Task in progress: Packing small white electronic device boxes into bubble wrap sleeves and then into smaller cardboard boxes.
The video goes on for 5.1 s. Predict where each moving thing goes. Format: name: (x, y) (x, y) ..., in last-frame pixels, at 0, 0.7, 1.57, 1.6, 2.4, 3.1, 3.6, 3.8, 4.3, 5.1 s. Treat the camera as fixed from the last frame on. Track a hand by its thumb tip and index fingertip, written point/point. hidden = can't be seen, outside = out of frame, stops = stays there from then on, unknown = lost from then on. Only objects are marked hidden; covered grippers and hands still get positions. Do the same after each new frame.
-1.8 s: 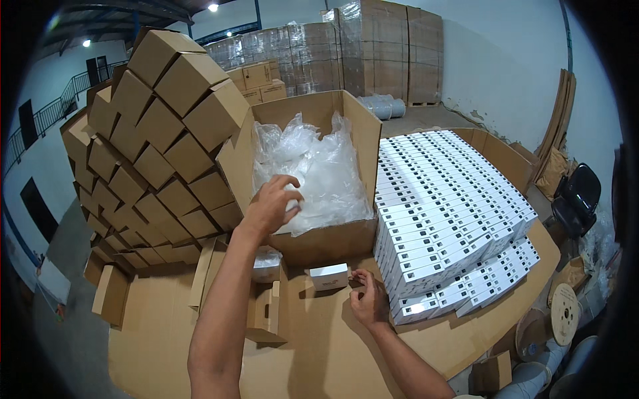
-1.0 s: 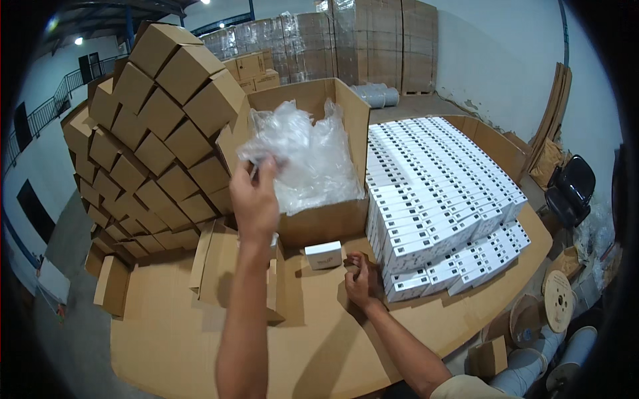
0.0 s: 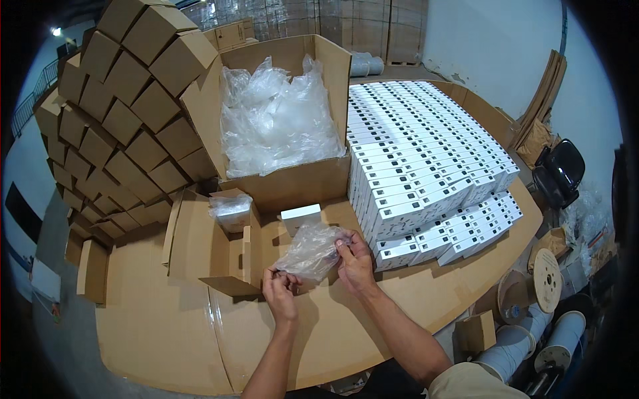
clear plastic sleeve: (312, 250) (311, 259) (313, 263) (313, 263) (317, 267) (312, 268) (311, 267) (312, 266) (310, 265) (314, 271)
left hand: (276, 271)/(286, 265) (287, 249)/(292, 255) (285, 250)/(289, 250) (284, 250)/(288, 250) (292, 249)/(298, 251) (283, 245)/(290, 248) (285, 249)/(293, 255) (283, 249)/(293, 257) (279, 247)/(288, 255) (290, 249)/(293, 251)
right hand: (338, 241)/(339, 233) (316, 256)/(327, 242) (342, 237)/(336, 235) (342, 236)/(336, 235) (334, 238)/(329, 242) (335, 242)/(334, 251) (320, 251)/(322, 259) (329, 243)/(326, 253) (327, 244)/(330, 253) (329, 244)/(327, 240)

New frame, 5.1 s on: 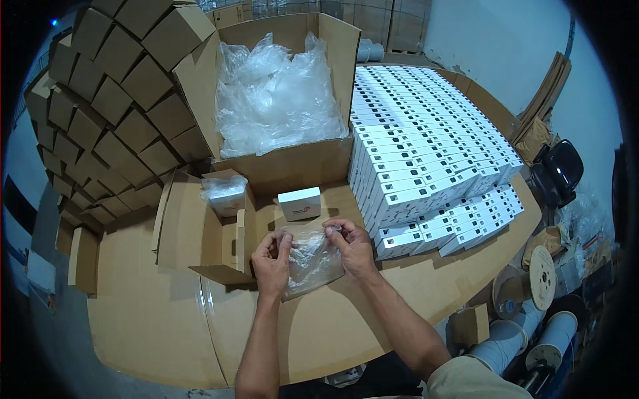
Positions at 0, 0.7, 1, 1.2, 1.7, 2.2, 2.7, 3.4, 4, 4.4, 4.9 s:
clear plastic sleeve: (310, 258) (310, 258) (312, 258) (313, 258) (313, 255) (309, 257) (307, 260) (306, 258) (311, 251) (307, 250) (302, 248)
small white device box: (300, 203) (300, 203) (300, 203) (300, 203) (300, 203) (300, 203) (300, 203) (300, 203) (300, 203) (303, 204) (305, 182)
left hand: (286, 235)/(289, 237) (279, 232)/(287, 236) (311, 247)/(292, 232) (311, 248)/(293, 233) (316, 253)/(298, 237) (313, 254)/(299, 238) (313, 254)/(297, 237) (317, 257)/(299, 239) (317, 266)/(303, 246) (316, 266)/(298, 246) (310, 261)/(295, 245)
right hand: (326, 230)/(325, 226) (332, 225)/(330, 233) (325, 229)/(323, 229) (332, 223)/(328, 221) (331, 225)/(330, 227) (322, 232)/(321, 218) (323, 244)/(323, 238) (313, 240)/(313, 235) (331, 186)/(315, 190) (327, 206)/(322, 183) (321, 195)/(331, 179)

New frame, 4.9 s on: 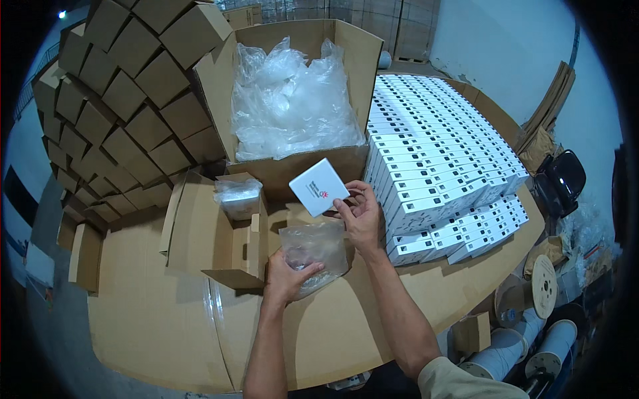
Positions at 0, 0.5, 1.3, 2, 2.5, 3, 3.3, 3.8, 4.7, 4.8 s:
clear plastic sleeve: (315, 253) (315, 254) (318, 258) (322, 250) (320, 249) (321, 251) (321, 247) (322, 240) stops
small white device box: (319, 188) (318, 199) (323, 220) (321, 231) (318, 235) (320, 251) (320, 250) (321, 241) stops
left hand: (323, 267)/(307, 250) (323, 266)/(308, 249) (324, 267)/(310, 250) (316, 242)/(309, 247) (310, 239)/(306, 237) (294, 233)/(303, 227) (288, 232)/(300, 224) (321, 240)/(305, 219) (304, 234)/(303, 237) (302, 232)/(298, 240)
right hand: (336, 201)/(346, 185) (337, 208)/(346, 197) (344, 217)/(348, 204) (338, 217)/(337, 209) (334, 225)/(325, 226) (342, 218)/(325, 220) (349, 214)/(329, 214) (333, 236)/(331, 212) (332, 230)/(332, 231) (333, 229)/(334, 231)

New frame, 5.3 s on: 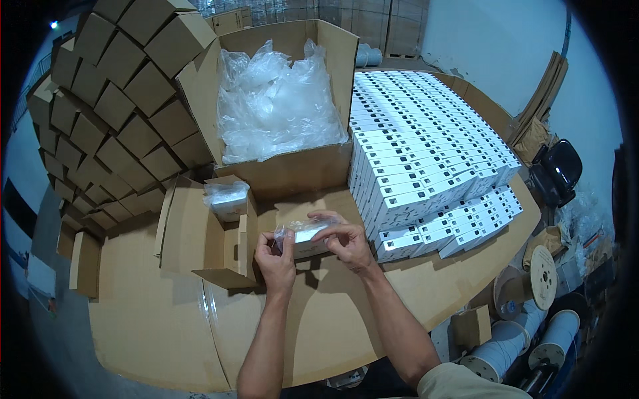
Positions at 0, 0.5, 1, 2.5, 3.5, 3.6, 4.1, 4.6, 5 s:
clear plastic sleeve: (307, 237) (306, 240) (310, 239) (230, 189) (219, 202) (220, 201) (219, 202) (225, 201) (225, 201)
small white device box: (308, 240) (307, 241) (310, 239) (231, 189) (220, 205) stops
left hand: (290, 231)/(284, 237) (294, 236)/(281, 227) (307, 243)/(300, 229) (324, 311)/(297, 282) (322, 311)/(296, 281) (322, 311)/(296, 282) (315, 301)/(293, 272) (310, 262)/(294, 233) (307, 259)/(291, 231)
right hand: (326, 240)/(314, 228) (324, 239)/(313, 227) (323, 238)/(318, 226) (254, 191)/(252, 182) (240, 204)/(236, 198) (240, 204)/(236, 198) (235, 214)/(233, 202) (313, 285)/(310, 262) (406, 251)/(407, 230)

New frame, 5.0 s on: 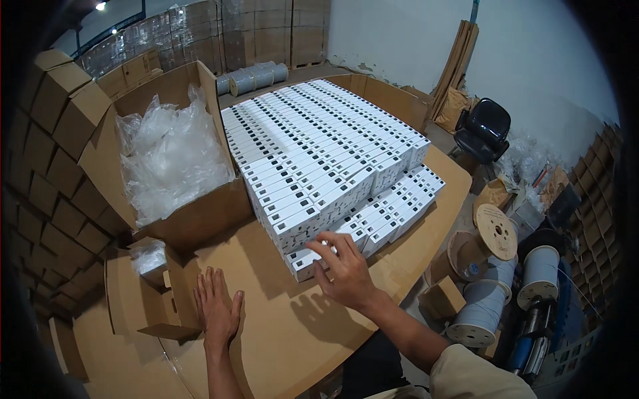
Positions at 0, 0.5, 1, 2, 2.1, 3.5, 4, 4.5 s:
small white device box: (299, 230) (295, 231) (294, 252) (208, 261) (209, 259) (215, 254) (208, 254) (208, 254)
right hand: (320, 265)/(311, 246) (317, 241)/(309, 224) (319, 248)/(304, 232) (234, 262)/(233, 252) (234, 260)/(234, 251) (248, 258)/(246, 243) (256, 260)/(251, 245) (253, 262)/(250, 248)

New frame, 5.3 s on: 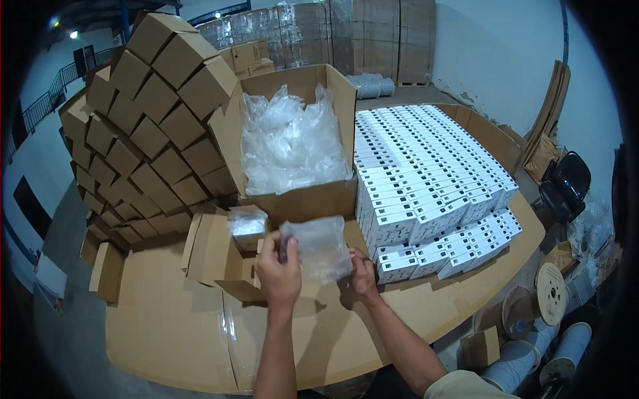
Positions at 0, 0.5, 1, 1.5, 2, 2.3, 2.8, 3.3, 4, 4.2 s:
clear plastic sleeve: (316, 249) (324, 281) (321, 281) (323, 272) (325, 255) (320, 263) (323, 266) (321, 278) stops
left hand: (293, 240)/(290, 239) (306, 261)/(302, 267) (294, 259)/(298, 261) (292, 261)/(296, 260) (292, 259)/(300, 260) (298, 260)/(298, 263) (300, 261)/(301, 269) (291, 257)/(297, 262) (323, 272)/(316, 267) (322, 272)/(315, 267)
right hand: (354, 252)/(341, 254) (338, 258)/(335, 265) (344, 251)/(344, 261) (348, 250)/(346, 246) (338, 256)/(336, 260) (335, 263)/(332, 270) (351, 244)/(341, 250) (341, 251)/(342, 263) (335, 258)/(337, 246) (334, 259)/(335, 252)

